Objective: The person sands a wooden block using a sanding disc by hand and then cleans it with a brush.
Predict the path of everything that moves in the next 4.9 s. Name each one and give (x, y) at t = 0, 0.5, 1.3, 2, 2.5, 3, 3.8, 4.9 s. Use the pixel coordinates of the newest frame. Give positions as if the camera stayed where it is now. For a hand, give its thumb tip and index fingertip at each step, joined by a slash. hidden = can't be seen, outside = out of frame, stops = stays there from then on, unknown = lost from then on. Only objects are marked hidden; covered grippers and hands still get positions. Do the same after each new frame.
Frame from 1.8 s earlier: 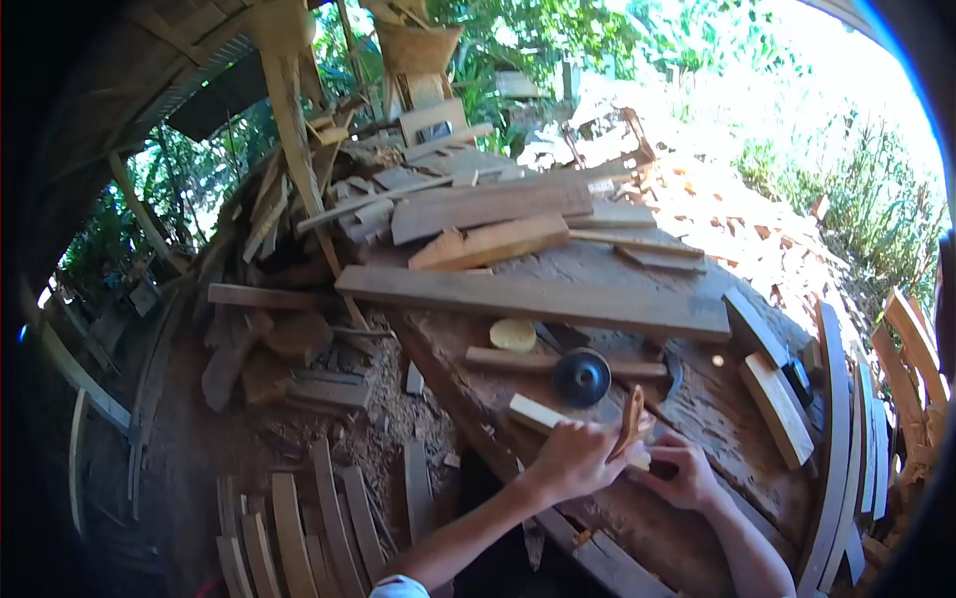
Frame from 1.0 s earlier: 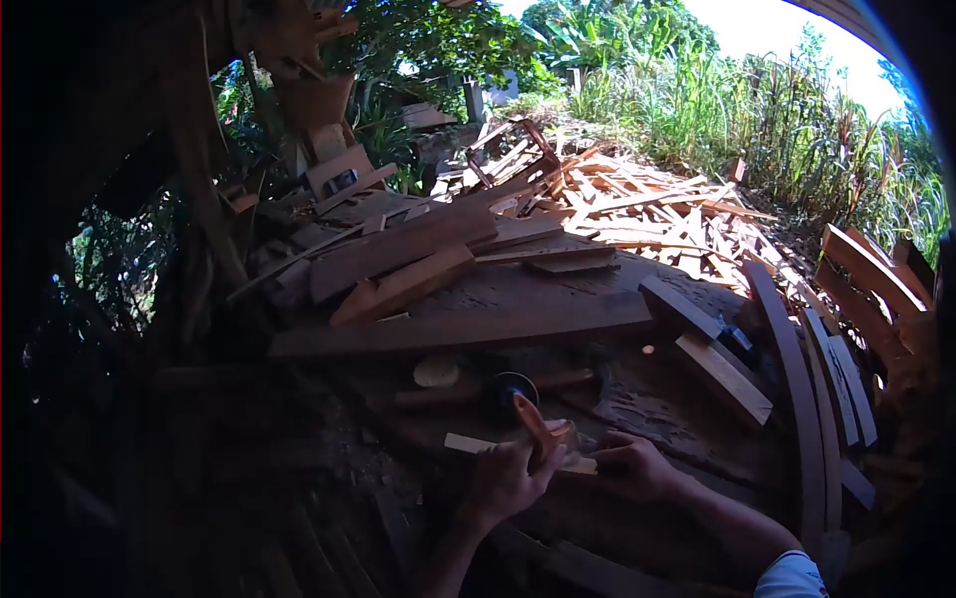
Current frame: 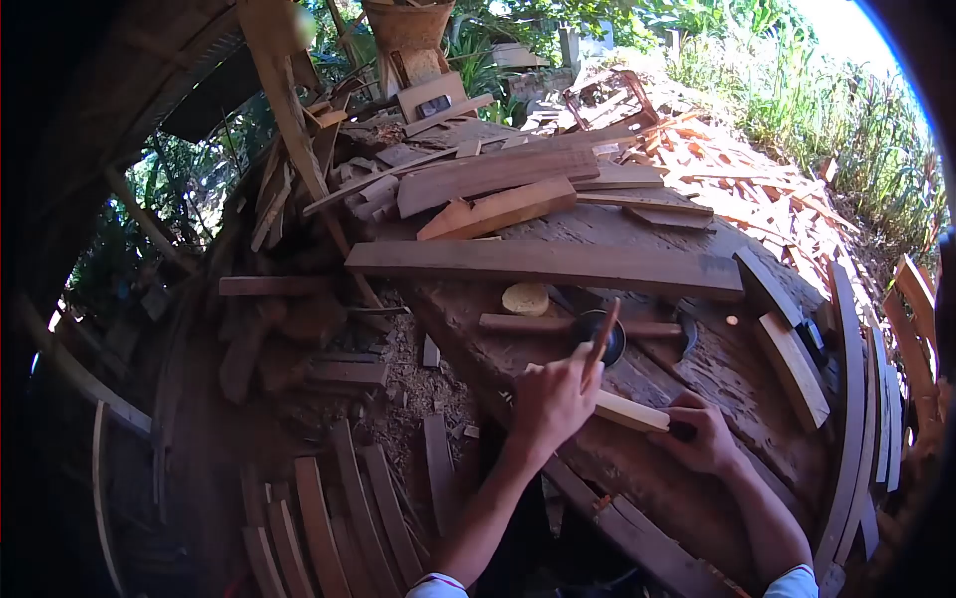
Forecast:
wooden-handled paintbrush: (597, 350) (534, 342) (636, 405) (646, 411) (549, 351) (587, 384) (520, 351) (662, 413)
left hand: (600, 367)/(595, 351) (559, 357)/(555, 335) (634, 404)/(634, 381) (647, 413)/(657, 376) (559, 361)/(560, 336) (596, 385)/(600, 352) (545, 358)/(539, 341) (665, 416)/(669, 386)

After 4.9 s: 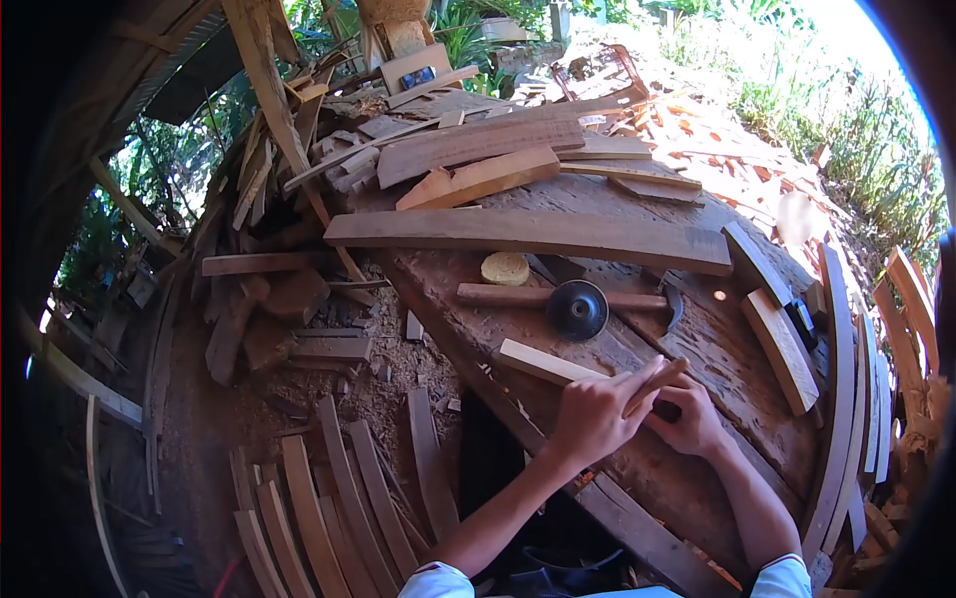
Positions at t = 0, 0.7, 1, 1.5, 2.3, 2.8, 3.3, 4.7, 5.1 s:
wooden-handled paintbrush: (645, 389) (640, 392) (536, 355) (654, 405) (606, 379) (659, 396) (584, 347) (565, 339) (602, 373)
left hand: (649, 391)/(653, 361) (635, 389)/(640, 352) (553, 358)/(545, 345) (650, 405)/(659, 371) (616, 384)/(622, 347) (649, 401)/(661, 363) (584, 357)/(587, 326) (561, 351)/(560, 319) (616, 376)/(614, 356)

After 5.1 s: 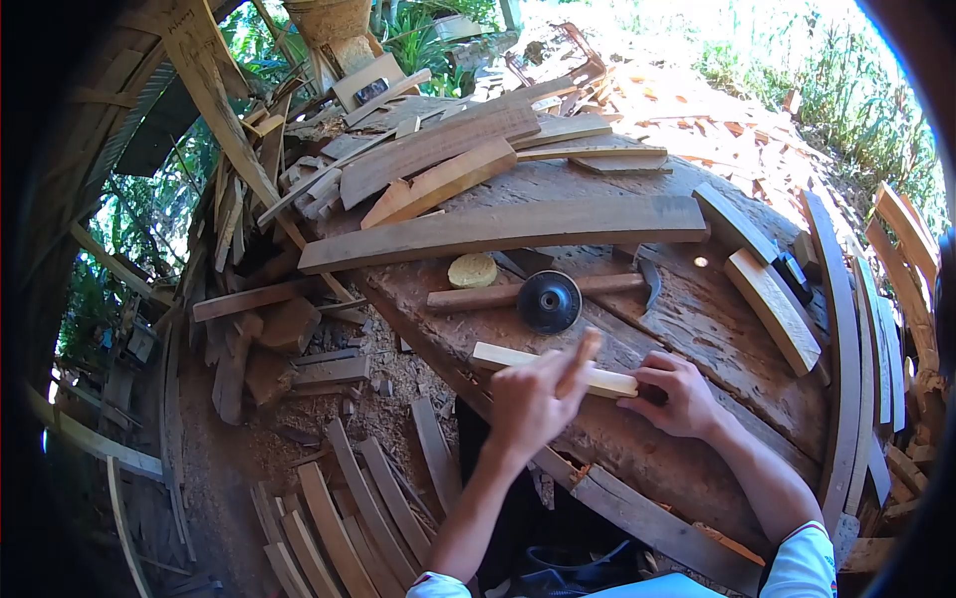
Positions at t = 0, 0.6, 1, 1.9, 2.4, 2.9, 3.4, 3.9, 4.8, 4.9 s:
wooden-handled paintbrush: (577, 365) (637, 378) (514, 339) (550, 360) (469, 333) (622, 387) (594, 372) (487, 325) (590, 373) (623, 385)
left hand: (591, 366)/(588, 346) (634, 386)/(638, 343) (517, 346)/(510, 322) (554, 362)/(551, 328) (495, 340)/(486, 342) (624, 394)/(628, 352) (594, 375)/(592, 336) (502, 332)/(497, 319) (596, 371)/(596, 337) (630, 384)/(634, 350)

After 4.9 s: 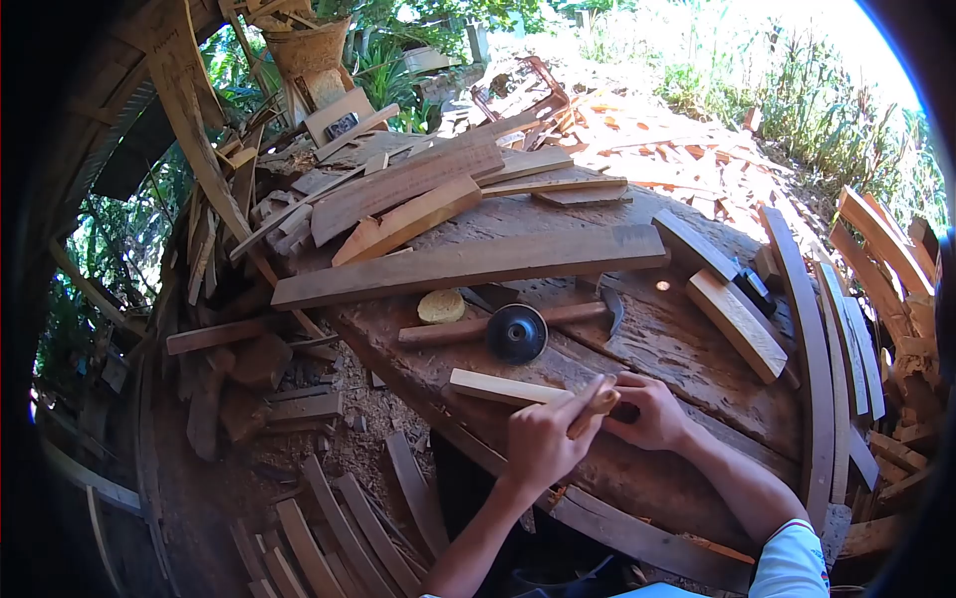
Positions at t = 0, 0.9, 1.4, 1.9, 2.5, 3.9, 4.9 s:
wooden-handled paintbrush: (592, 408) (505, 379) (579, 405) (568, 399) (523, 389) (567, 401) (493, 370)
left hand: (598, 407)/(599, 375) (527, 380)/(509, 399) (582, 400)/(572, 392) (561, 393)/(552, 390) (532, 387)/(527, 365) (580, 406)/(563, 412) (502, 370)/(499, 366)

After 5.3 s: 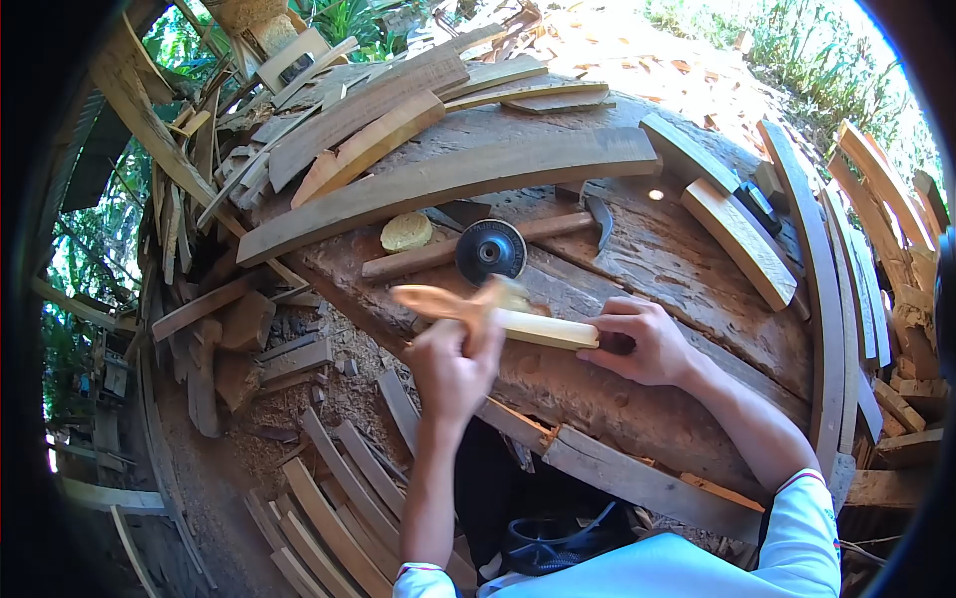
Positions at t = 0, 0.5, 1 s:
wooden-handled paintbrush: (469, 309) (446, 253) (703, 223)
left hand: (496, 312)/(481, 336) (493, 251)/(483, 279) (519, 251)/(504, 220)

